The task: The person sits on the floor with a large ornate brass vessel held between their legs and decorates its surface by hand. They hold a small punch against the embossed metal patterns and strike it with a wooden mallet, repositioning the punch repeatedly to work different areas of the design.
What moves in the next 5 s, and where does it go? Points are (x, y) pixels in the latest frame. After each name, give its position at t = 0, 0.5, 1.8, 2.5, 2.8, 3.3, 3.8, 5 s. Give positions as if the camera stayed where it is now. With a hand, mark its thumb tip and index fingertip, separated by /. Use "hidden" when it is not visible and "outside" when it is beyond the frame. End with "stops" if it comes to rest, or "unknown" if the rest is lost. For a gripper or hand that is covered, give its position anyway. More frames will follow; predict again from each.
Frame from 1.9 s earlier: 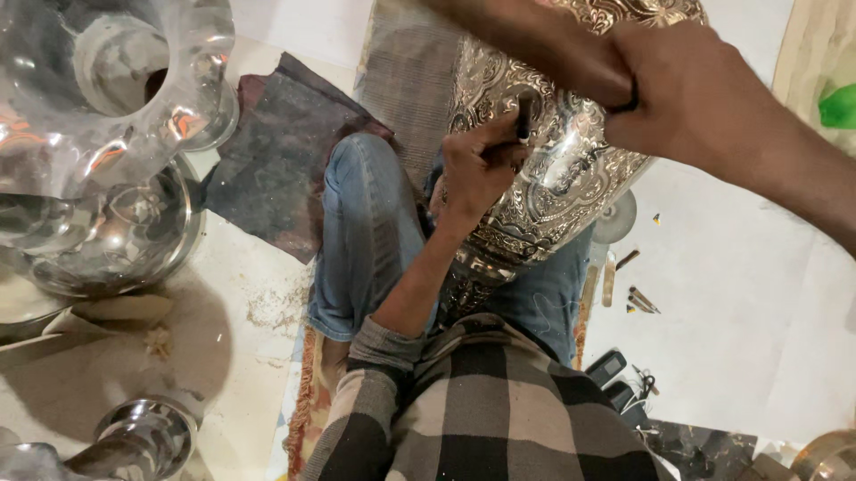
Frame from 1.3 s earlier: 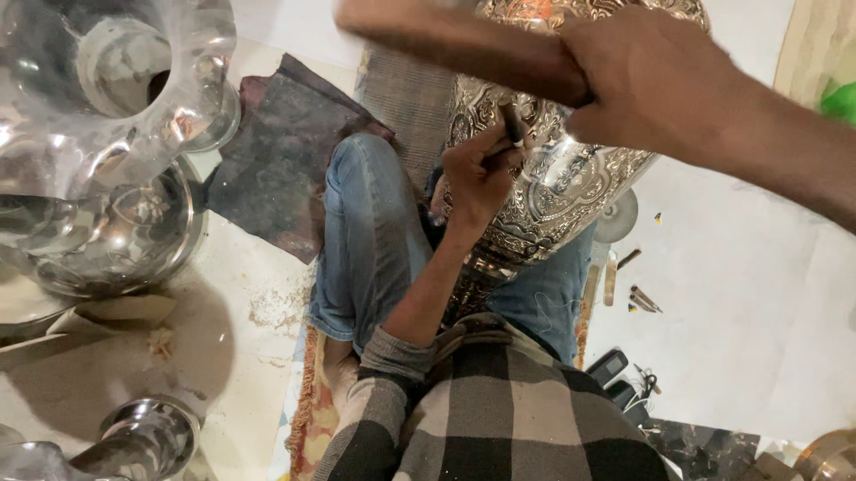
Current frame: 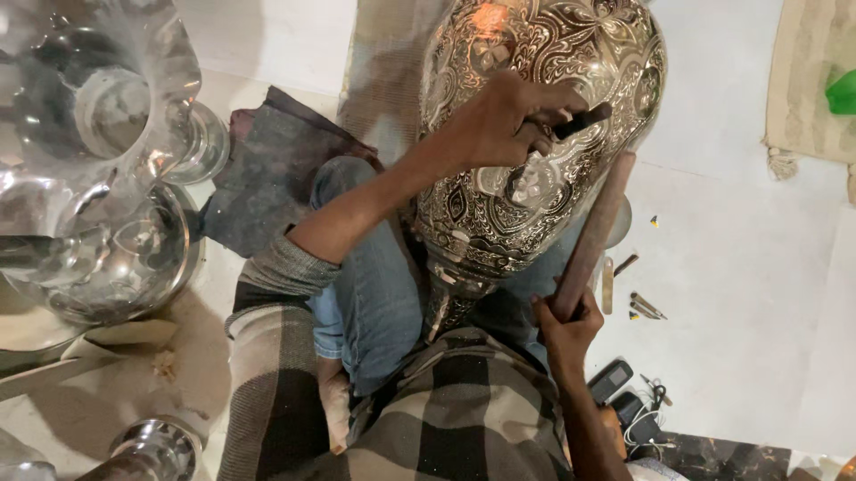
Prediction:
wooden mallet stick: (594, 234) (593, 225) (627, 148) (674, 115) (607, 132) (668, 91) (580, 91) (585, 180)
small dark metal punch: (580, 123) (588, 153) (576, 153) (569, 151) (558, 147) (555, 129) (538, 122) (569, 121)
left hand: (537, 133)/(586, 106) (545, 158)/(596, 141) (540, 154)/(578, 147) (531, 150)/(574, 139) (524, 145)/(565, 140) (500, 132)/(557, 118) (491, 137)/(537, 108) (528, 130)/(578, 108)
right hand: (538, 299)/(557, 282) (538, 289)/(556, 273) (596, 238)/(616, 222) (612, 222)/(631, 208) (617, 219)/(642, 203) (632, 198)/(657, 178) (626, 196)/(647, 163) (544, 272)/(560, 243)

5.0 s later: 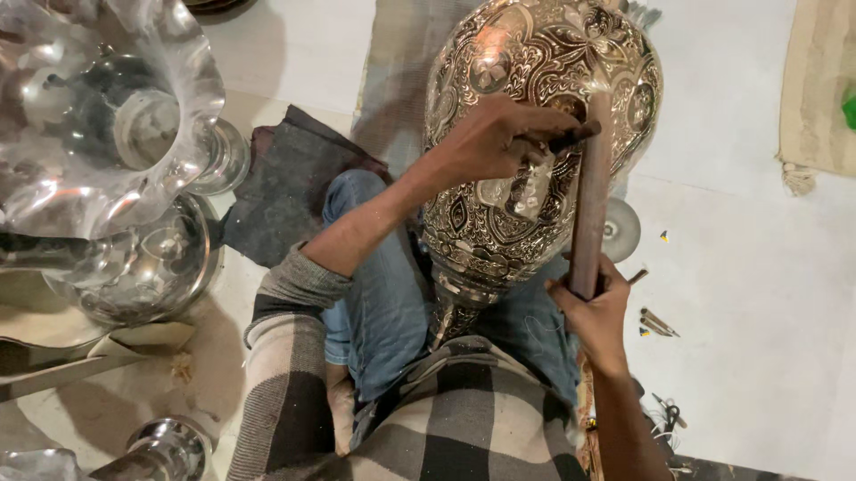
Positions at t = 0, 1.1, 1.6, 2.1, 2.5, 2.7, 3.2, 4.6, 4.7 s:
wooden mallet stick: (591, 194) (636, 153) (734, 150) (643, 151) (631, 134) (669, 116) (613, 116) (613, 118) (670, 126)
small dark metal punch: (572, 136) (578, 163) (581, 158) (580, 165) (574, 156) (572, 156) (565, 146) (556, 147) (566, 166)
left hand: (533, 145)/(580, 123) (534, 160)/(579, 155) (543, 157)/(584, 149) (538, 158)/(582, 153) (534, 158)/(577, 146) (535, 159)/(576, 147) (523, 149)/(563, 139) (526, 161)/(559, 139) (531, 165)/(565, 159)
right hand: (550, 285)/(567, 256) (619, 249)/(639, 233) (610, 240)/(635, 230) (620, 235)/(645, 229) (629, 223)/(649, 208) (627, 218)/(646, 198) (645, 222)/(665, 198) (637, 230)/(652, 205) (624, 231)/(646, 213)

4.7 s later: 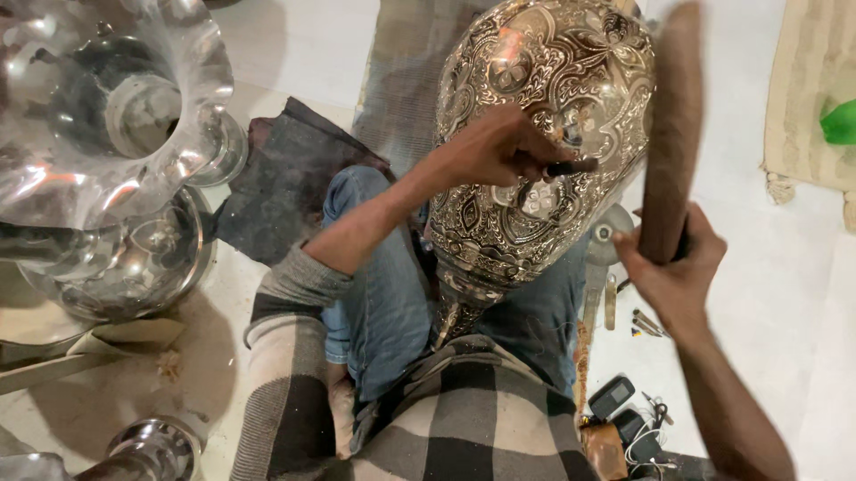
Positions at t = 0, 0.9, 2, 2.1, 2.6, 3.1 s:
wooden mallet stick: (671, 134) (663, 231) (651, 159) (668, 174) (650, 126) (579, 136)
small dark metal punch: (570, 168) (573, 199) (563, 179) (566, 181) (559, 170) (539, 155)
left hand: (535, 167)/(569, 162) (542, 188)/(562, 195) (521, 171)/(565, 173) (527, 172)/(565, 176) (516, 164)/(560, 159) (521, 167)/(551, 143)
right hand: (624, 234)/(645, 217) (583, 281)/(603, 284) (603, 249)/(620, 247) (614, 242)/(631, 244) (617, 235)/(637, 226) (618, 219)/(642, 202)

